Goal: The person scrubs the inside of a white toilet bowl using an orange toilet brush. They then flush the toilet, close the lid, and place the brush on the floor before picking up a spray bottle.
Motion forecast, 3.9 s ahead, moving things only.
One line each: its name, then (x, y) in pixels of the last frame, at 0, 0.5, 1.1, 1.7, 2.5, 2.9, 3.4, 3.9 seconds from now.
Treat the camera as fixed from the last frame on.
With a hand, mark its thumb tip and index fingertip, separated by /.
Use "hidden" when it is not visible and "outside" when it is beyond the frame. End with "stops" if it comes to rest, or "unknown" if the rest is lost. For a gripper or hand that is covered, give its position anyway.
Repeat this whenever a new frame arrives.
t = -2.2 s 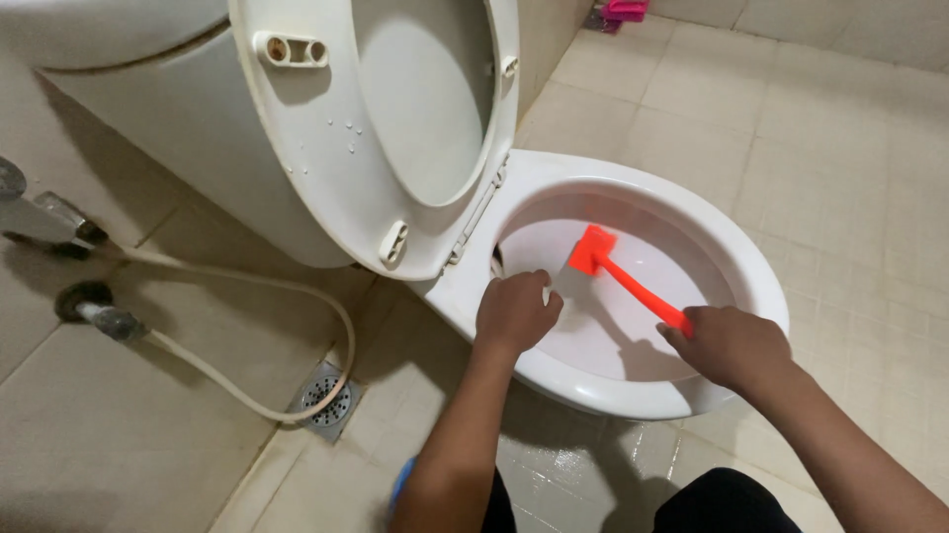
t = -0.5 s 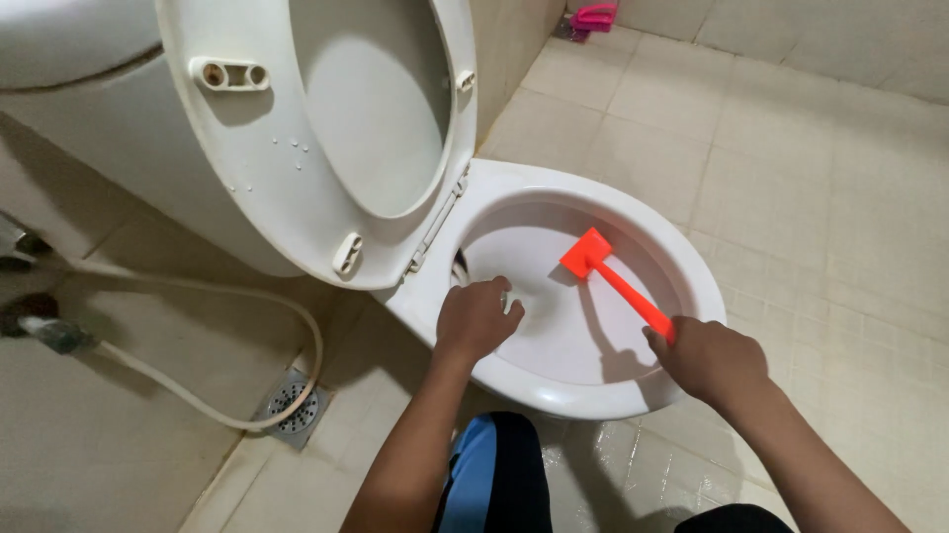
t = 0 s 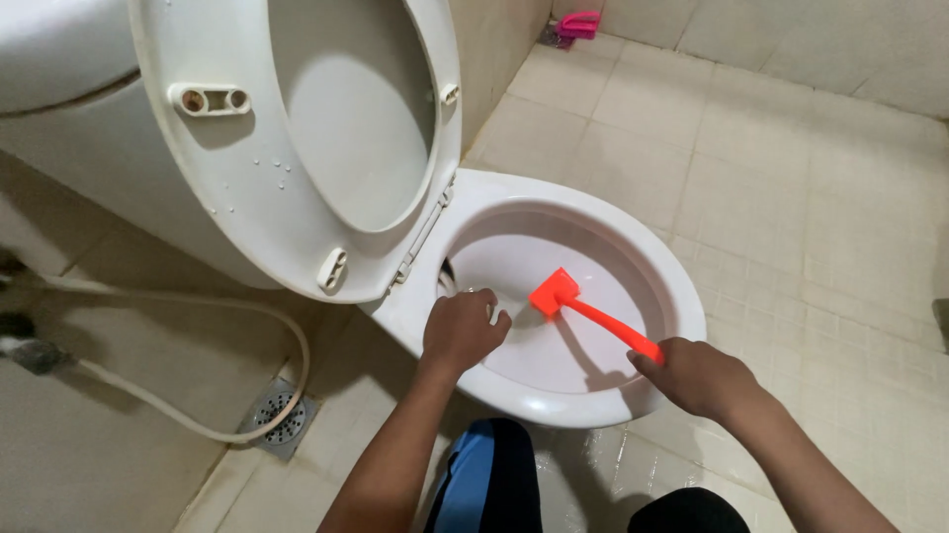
orange toilet brush: (598, 317) (578, 330) (575, 323) (572, 319) (565, 335) (594, 315) (611, 324) (608, 344)
right hand: (631, 355)/(659, 380) (607, 357)/(647, 383) (605, 344)/(651, 365) (600, 348)/(634, 357) (594, 364)/(623, 372) (628, 361)/(653, 379) (641, 378)/(667, 397) (628, 397)/(660, 435)

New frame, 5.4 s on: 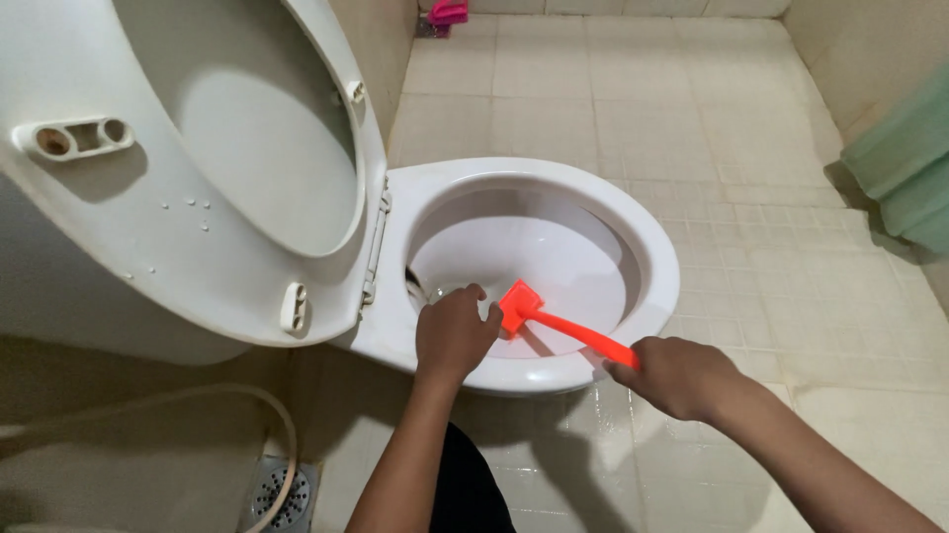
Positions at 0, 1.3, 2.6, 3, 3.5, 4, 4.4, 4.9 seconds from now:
orange toilet brush: (571, 329) (557, 268) (518, 248) (526, 238) (544, 222) (531, 220) (508, 241) (494, 257)
right hand: (608, 369)/(654, 390) (594, 304)/(626, 312) (558, 280)/(587, 279) (574, 265)/(597, 265) (602, 248)/(625, 246) (588, 239)/(609, 229) (573, 256)/(594, 247) (538, 284)/(569, 287)

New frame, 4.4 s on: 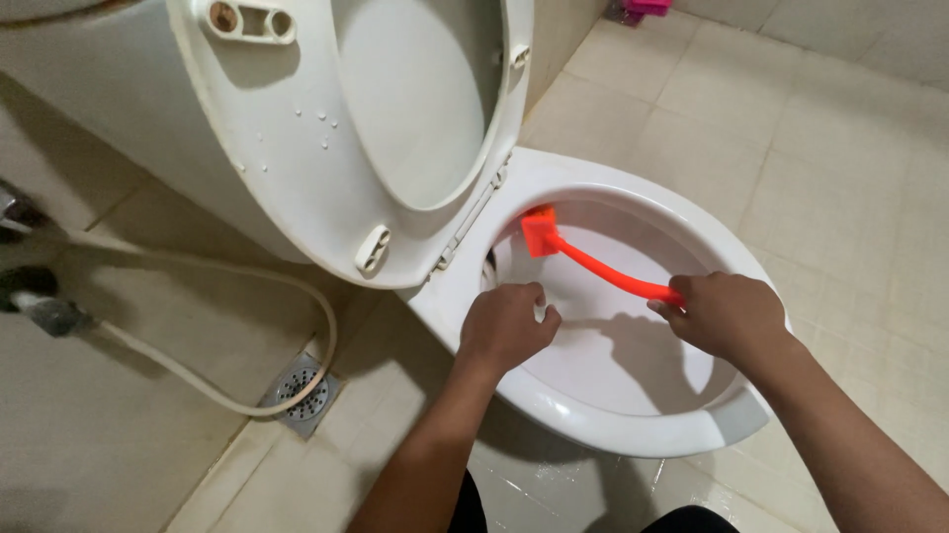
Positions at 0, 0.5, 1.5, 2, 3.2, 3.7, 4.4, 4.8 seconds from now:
orange toilet brush: (595, 266) (575, 276) (587, 293) (598, 296) (594, 337) (602, 332) (583, 354) (614, 334)
left hand: (552, 311)/(537, 307) (552, 308)/(535, 303) (557, 312)/(539, 305) (556, 315)/(540, 306) (589, 375)/(580, 354) (581, 363)/(584, 321) (541, 392)/(554, 343) (580, 377)/(591, 327)
right hand: (656, 309)/(681, 311) (608, 321)/(636, 338) (626, 338)/(619, 361) (602, 354)/(588, 365) (630, 378)/(615, 364) (674, 359)/(671, 362) stops

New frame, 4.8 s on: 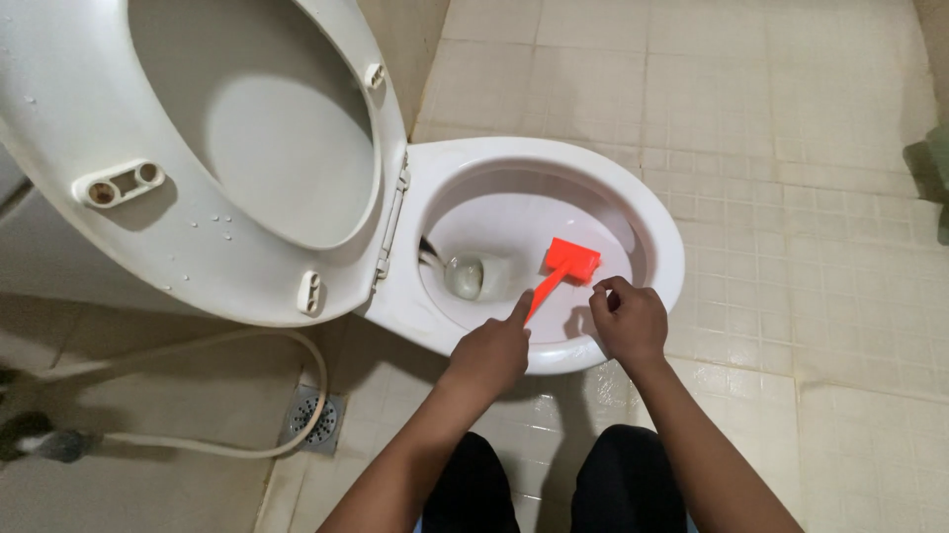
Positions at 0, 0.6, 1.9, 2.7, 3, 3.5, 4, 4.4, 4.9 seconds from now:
orange toilet brush: (541, 292) (528, 298) (536, 268) (511, 303) (492, 289) (542, 268) (554, 272) (560, 273) (568, 254)
left hand: (525, 337)/(523, 291) (512, 342)/(508, 299) (525, 317)/(519, 270) (494, 351)/(492, 302) (486, 326)/(475, 284) (562, 289)/(544, 286) (565, 286)/(554, 294) (503, 303)/(497, 310) (496, 297)/(491, 303)
right hand: (598, 292)/(598, 293) (597, 296)/(598, 296) (599, 291)/(599, 293) (596, 291)/(597, 292) (595, 289)/(596, 292) (586, 294)/(590, 296) (571, 314)/(577, 318) (577, 310)/(585, 314) (601, 287)/(610, 290)

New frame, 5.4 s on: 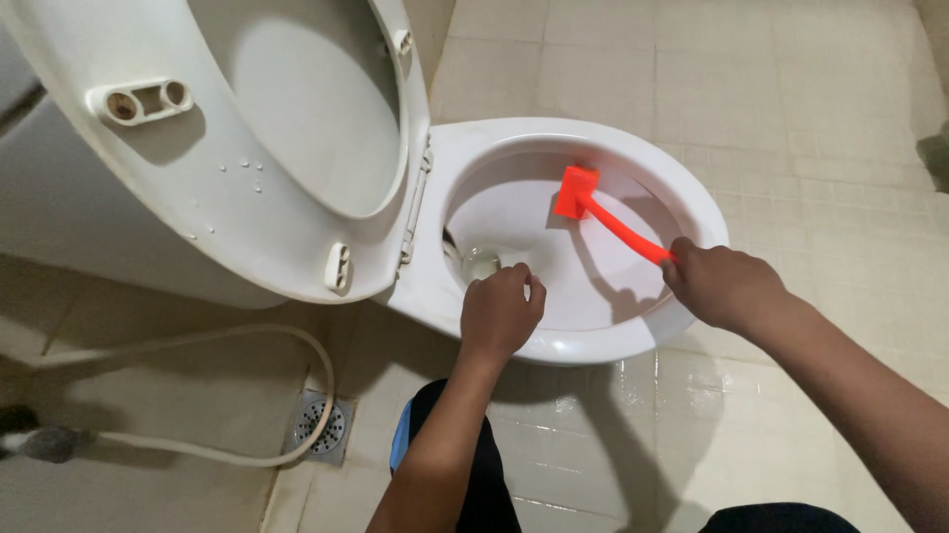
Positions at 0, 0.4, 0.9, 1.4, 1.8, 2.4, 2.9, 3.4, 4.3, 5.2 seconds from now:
orange toilet brush: (623, 232) (536, 227) (539, 229) (536, 216) (541, 226) (527, 232) (540, 227) (549, 228) (548, 234) (556, 220)
left hand: (536, 279)/(528, 285) (534, 285)/(523, 291) (539, 293)/(517, 287) (535, 279)/(514, 266) (537, 287)/(512, 275) (538, 294)/(509, 286) (553, 296)/(528, 291) (559, 288)/(537, 287) stops
right hand: (668, 265)/(683, 265) (599, 246)/(607, 241) (591, 243)/(600, 246) (589, 226)/(597, 229) (591, 234)/(597, 233) (585, 238)/(590, 242) (599, 231)/(606, 235) (613, 229)/(615, 229) (604, 250)/(613, 237) (611, 240)/(614, 222)

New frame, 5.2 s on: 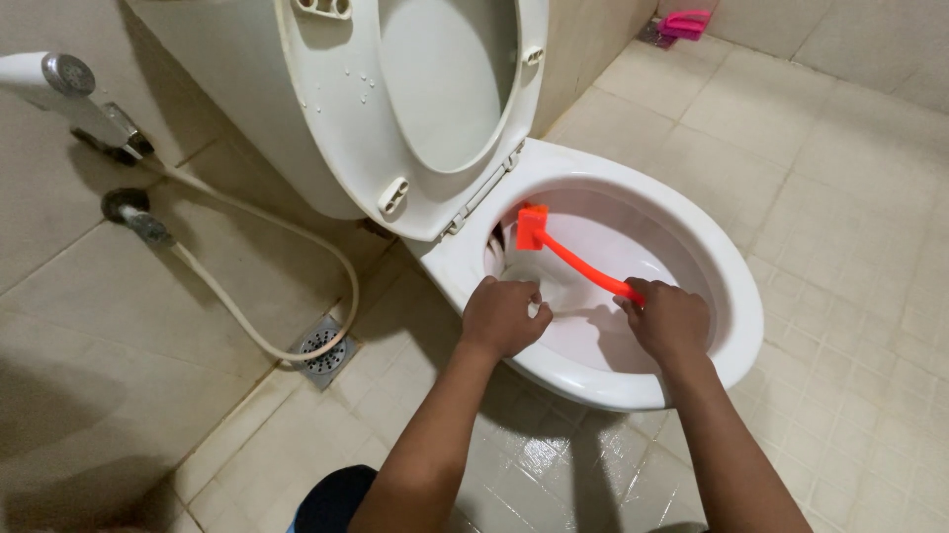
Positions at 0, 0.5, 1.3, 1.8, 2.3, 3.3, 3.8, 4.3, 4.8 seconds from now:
orange toilet brush: (578, 265) (604, 261) (610, 258) (578, 257) (577, 257) (576, 262) (570, 270) (613, 289) (596, 289)
left hand: (545, 309)/(533, 306) (542, 306)/(530, 306) (536, 297)/(527, 303) (546, 294)/(536, 299) (548, 307)/(539, 304) (548, 324)/(529, 320) (520, 293)/(509, 281) (516, 285)/(511, 270) (512, 286)/(504, 274)
right hand: (618, 302)/(628, 290) (634, 302)/(650, 299) (642, 298)/(655, 296) (615, 297)/(627, 285) (616, 299)/(629, 287) (612, 299)/(629, 293) (592, 309)/(608, 312) (623, 332)/(638, 337) (609, 330)/(625, 343)

